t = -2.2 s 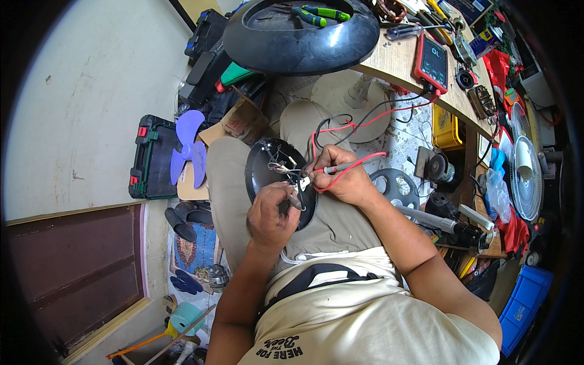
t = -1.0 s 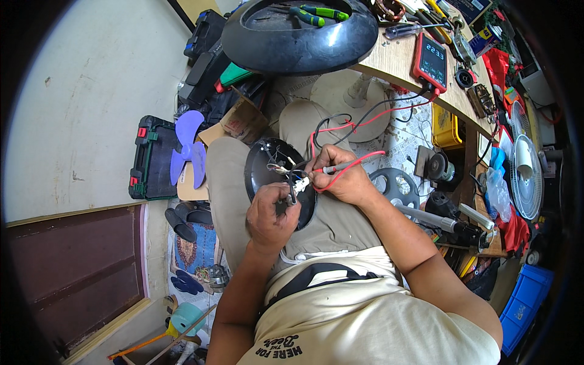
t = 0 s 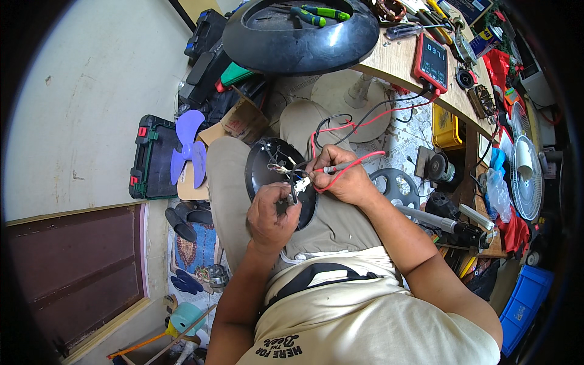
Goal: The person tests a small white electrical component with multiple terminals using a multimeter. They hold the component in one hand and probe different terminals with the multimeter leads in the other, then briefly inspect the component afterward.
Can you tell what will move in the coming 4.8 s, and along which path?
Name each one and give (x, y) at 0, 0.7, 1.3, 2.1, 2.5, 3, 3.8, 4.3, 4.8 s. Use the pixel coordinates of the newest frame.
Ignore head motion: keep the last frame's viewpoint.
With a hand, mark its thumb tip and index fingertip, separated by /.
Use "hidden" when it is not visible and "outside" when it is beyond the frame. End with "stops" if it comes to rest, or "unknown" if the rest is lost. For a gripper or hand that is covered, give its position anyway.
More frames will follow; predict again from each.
grey test probe with black lead: (292, 197) (288, 195) (262, 190) (282, 200) (282, 200) (280, 199) (280, 198) (277, 196) (293, 189)
left hand: (291, 194)/(284, 189) (291, 196)/(281, 190) (281, 197)/(264, 189) (286, 201)/(275, 192) (285, 200)/(275, 192) (285, 199)/(273, 192) (285, 196)/(273, 194) (285, 196)/(273, 190) (297, 188)/(289, 185)

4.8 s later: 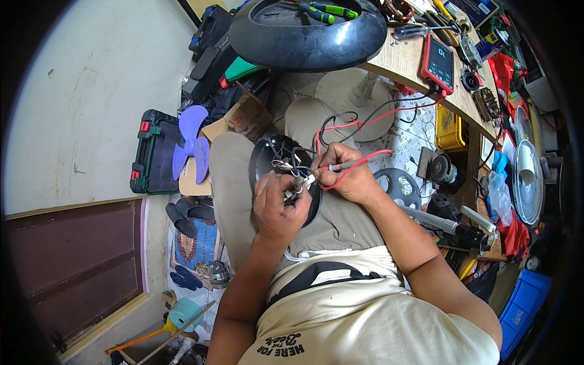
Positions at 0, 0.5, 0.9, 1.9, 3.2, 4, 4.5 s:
grey test probe with black lead: (297, 186) (300, 185) (298, 185) (304, 187) (276, 180) (266, 167) (263, 167)
left hand: (302, 186)/(293, 182) (299, 181)/(291, 170) (299, 181)/(292, 176) (301, 184)/(298, 177) (294, 185)/(283, 180) (292, 181)/(275, 172) (294, 178)/(278, 170)

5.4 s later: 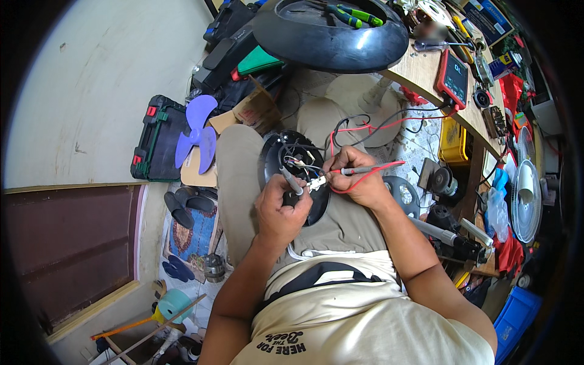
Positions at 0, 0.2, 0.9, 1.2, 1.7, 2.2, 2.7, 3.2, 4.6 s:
grey test probe with black lead: (292, 181) (295, 183) (300, 186) (300, 186) (302, 187) (295, 184) (303, 187) (303, 188) (307, 191)

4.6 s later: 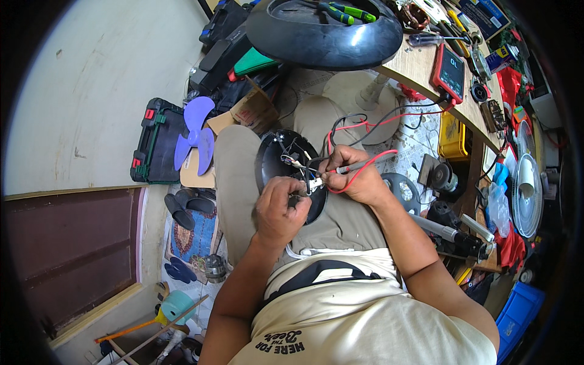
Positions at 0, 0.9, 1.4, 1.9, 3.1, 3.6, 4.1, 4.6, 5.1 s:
grey test probe with black lead: (304, 190) (296, 190) (296, 190) (295, 193) (291, 193) (290, 193) (289, 196) (294, 200) (283, 192)

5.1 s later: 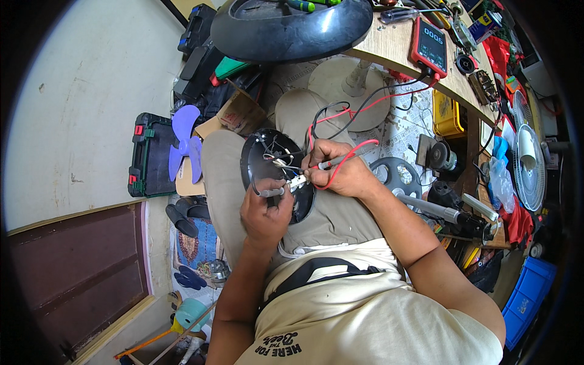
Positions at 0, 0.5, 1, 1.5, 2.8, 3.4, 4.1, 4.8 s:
grey test probe with black lead: (270, 193) (280, 197) (279, 199) (262, 192) (273, 185) (278, 188) (278, 189) (251, 181)
left hand: (287, 189)/(277, 185) (287, 193)/(277, 186) (287, 192)/(279, 187) (284, 187)/(273, 184) (289, 192)/(278, 186) (288, 189)/(279, 185) (289, 190)/(278, 187) (278, 185)/(264, 177)

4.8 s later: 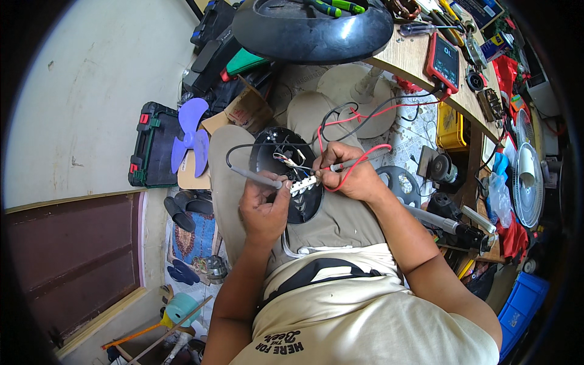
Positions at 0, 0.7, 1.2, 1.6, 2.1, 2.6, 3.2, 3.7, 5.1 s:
grey test probe with red lead: (344, 164) (344, 164) (343, 165) (343, 164) (343, 164) (343, 164) (342, 164) (343, 165) (481, 50)
grey test probe with black lead: (260, 178) (280, 185) (280, 186) (282, 187) (285, 189) (281, 187) (286, 188) (289, 190) (476, 53)
left hand: (286, 184)/(274, 175) (295, 188)/(287, 182) (295, 188)/(287, 183) (296, 189)/(288, 184) (296, 189)/(288, 184) (295, 188)/(287, 183) (295, 187)/(288, 181) (296, 186)/(290, 180) (275, 137)/(264, 128)
right hand: (320, 177)/(329, 171) (320, 177)/(329, 171) (320, 177)/(329, 171) (321, 177)/(329, 171) (321, 177)/(330, 170) (320, 178)/(329, 172) (320, 178)/(329, 172) (320, 178)/(328, 172) (472, 41)/(476, 52)

